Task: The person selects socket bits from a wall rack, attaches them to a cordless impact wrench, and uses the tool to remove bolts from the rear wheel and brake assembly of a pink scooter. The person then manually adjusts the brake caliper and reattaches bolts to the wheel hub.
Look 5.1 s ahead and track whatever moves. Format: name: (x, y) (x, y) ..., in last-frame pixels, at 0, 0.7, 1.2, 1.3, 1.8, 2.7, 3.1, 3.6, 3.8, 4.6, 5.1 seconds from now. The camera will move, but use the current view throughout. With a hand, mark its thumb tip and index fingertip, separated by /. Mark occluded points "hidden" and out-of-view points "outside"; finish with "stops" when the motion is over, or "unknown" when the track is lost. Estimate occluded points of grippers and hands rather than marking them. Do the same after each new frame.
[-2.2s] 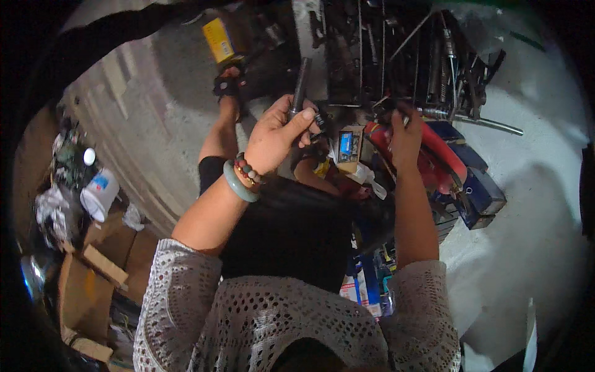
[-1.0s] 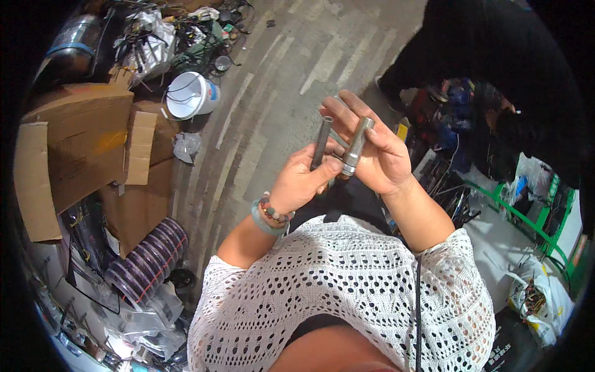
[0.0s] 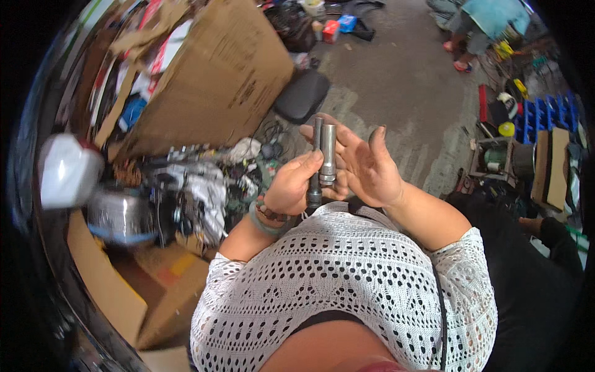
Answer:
long dark socket bit: (316, 158) outside outside outside hidden hidden hidden hidden hidden hidden hidden
shiny silver deep socket: (328, 153) outside outside outside hidden hidden hidden hidden hidden hidden hidden
left hand: (311, 149)/(340, 155) outside outside outside unknown
right hand: (388, 122)/(321, 117) outside unknown

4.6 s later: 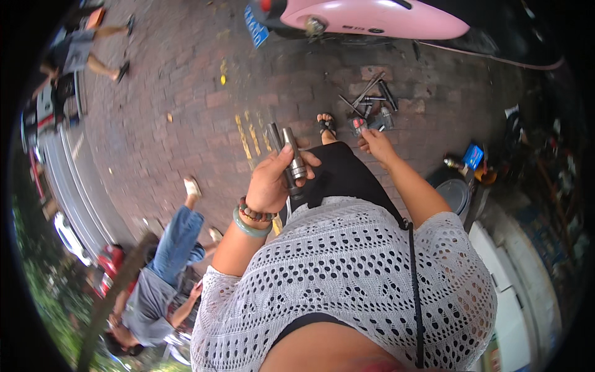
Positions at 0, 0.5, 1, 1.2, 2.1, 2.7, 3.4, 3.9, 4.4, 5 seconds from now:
long dark socket bit: (281, 153) (331, 66) (340, 71) (344, 75) (338, 67) (340, 67) (336, 69) (339, 72) stops
shiny silver deep socket: (293, 153) (329, 78) (337, 76) (342, 78) (339, 66) (342, 65) (338, 64) (340, 67) stops
cordless impact wrench: (374, 121) (374, 121) (374, 121) (375, 127) (345, 93) (340, 89) (342, 90) (346, 94) (348, 99) (345, 95)
left hand: (284, 146)/(306, 146) (336, 75)/(335, 85) (342, 74)/(340, 79) (346, 77)/(345, 80) (343, 63)/(340, 66) (344, 62)/(345, 64) (339, 62)/(341, 64) (338, 62)/(344, 64) (341, 66)/(346, 69) (343, 71)/(347, 73)
right hand: (362, 131)/(359, 140) (362, 127)/(360, 131) (369, 121)/(377, 131) (374, 123)/(378, 128) (339, 94)/(339, 92) (334, 87)/(334, 86) (333, 90)/(336, 88) (334, 95)/(341, 91) stops

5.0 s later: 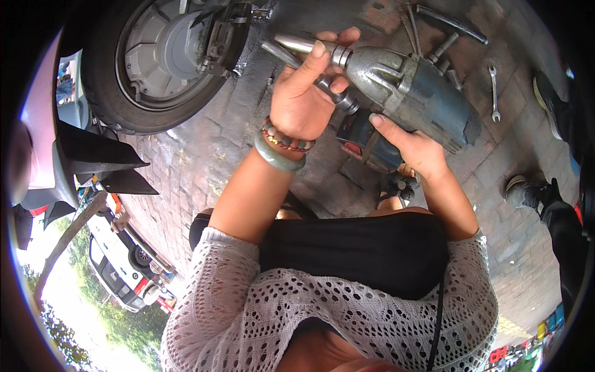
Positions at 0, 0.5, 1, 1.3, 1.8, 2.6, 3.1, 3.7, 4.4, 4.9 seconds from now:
long dark socket bit: (311, 74) (254, 48) (241, 35) (269, 68) (305, 58) (358, 50) stops
shiny silver deep socket: (307, 46) (260, 31) hidden hidden hidden (242, 16) (243, 16) (239, 17) (243, 17) (244, 16)
cordless impact wrench: (398, 107) (324, 71) (312, 52) (316, 51) (311, 62) (311, 58) (309, 62) (309, 56) stops
left hand: (316, 45)/(333, 35) (278, 31)/(271, 37) (258, 22)/(264, 31) (266, 81)/(264, 79) (247, 42)/(245, 26) (245, 29)/(236, 10) (245, 31)/(234, 9) stops
right hand: (372, 120)/(378, 98) (307, 81)/(305, 83) (288, 64)/(290, 64) (282, 60)/(284, 50) (292, 54)/(287, 55) (284, 66)/(282, 63) (286, 64)/(282, 64) (283, 67)/(281, 61) (282, 68)/(279, 66) (290, 66)/(281, 63)

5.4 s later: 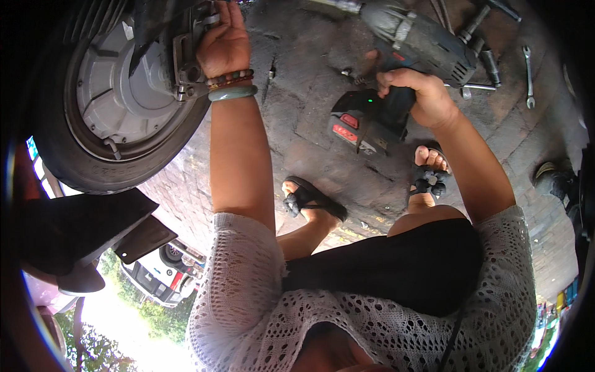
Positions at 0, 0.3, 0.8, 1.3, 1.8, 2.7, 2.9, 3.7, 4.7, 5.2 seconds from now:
shiny silver deep socket: (337, 4) (411, 12) (417, 45) (417, 45) (408, 48) (446, 34) (437, 27) (430, 45) stops
cordless impact wrench: (402, 74) (467, 90) (502, 107) (512, 100) (514, 85) stops
thin coil spring: (363, 78) (363, 78) (363, 78) (363, 78) (393, 61) (365, 55) (365, 55) (365, 55) hidden hidden
left hand: (214, 32)/(197, 10) (193, 27)/(197, 10) (182, 27)/(193, 10) (185, 23)/(191, 11) (180, 29)/(191, 12) (181, 32)/(196, 12) (214, 30)/(233, 13) (223, 27)/(216, 28) (192, 29)/(198, 12) (231, 14)/(210, 2)
right hand: (388, 73)/(370, 61) (453, 71)/(444, 68) (485, 107)/(488, 100) (501, 91)/(519, 81) (403, 57)/(419, 53) (417, 27)/(425, 20) (420, 27)/(426, 21) (374, 17)/outside (206, 16)/(202, 5) (219, 18)/(213, 7)

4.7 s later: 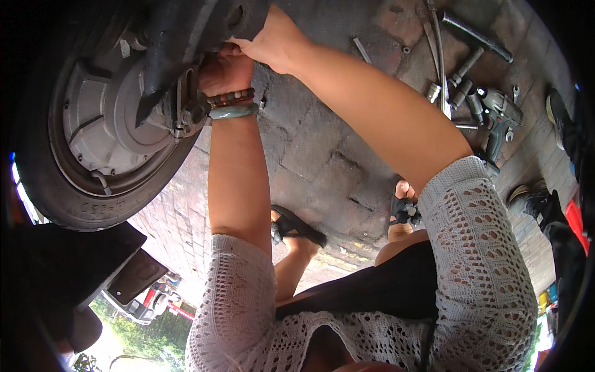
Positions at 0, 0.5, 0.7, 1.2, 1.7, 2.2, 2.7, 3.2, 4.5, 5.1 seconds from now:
left hand: (195, 47)/(205, 30) (235, 36)/(216, 20) (229, 40)/(211, 25) (187, 38)/(207, 19) (130, 160)/(96, 144) (133, 131)/(129, 91) (131, 124)/(131, 97) (248, 87)/(244, 76) (227, 86)/(226, 71) (143, 91)/(134, 66)
right hand: (213, 38)/(211, 24) (225, 41)/(220, 27) (222, 37)/(214, 31) (216, 38)/(212, 36) (213, 24)/(206, 28) (207, 38)/(203, 33) (210, 34)/(209, 28) (219, 26)/(226, 33) (212, 37)/(216, 33) (228, 31)/(230, 13)

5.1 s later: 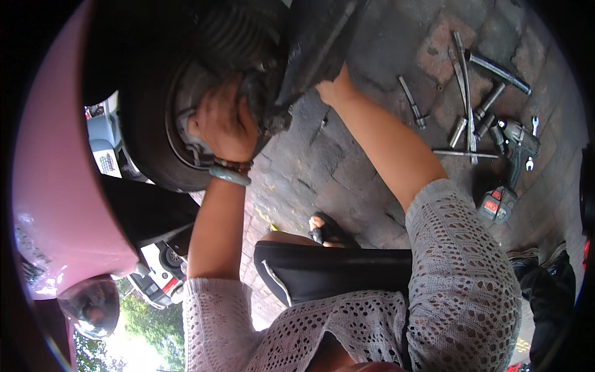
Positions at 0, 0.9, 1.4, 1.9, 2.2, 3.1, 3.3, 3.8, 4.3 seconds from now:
left hand: (241, 97)/(236, 77) (235, 91)/(237, 68) (234, 89)/(242, 67) (233, 92)/(237, 69) (237, 97)/(242, 70) (229, 100)/(235, 73) (230, 102)/(236, 71) (234, 92)/(233, 73) (232, 97)/(239, 71)
right hand: (303, 63)/(304, 48) (290, 69)/(293, 73) (335, 54)/(334, 50) (290, 58)/(285, 54) (288, 60)/(284, 58) (292, 57)/(288, 55) (282, 60)/(284, 54) (283, 60)/(287, 62) (278, 47)/(275, 45)

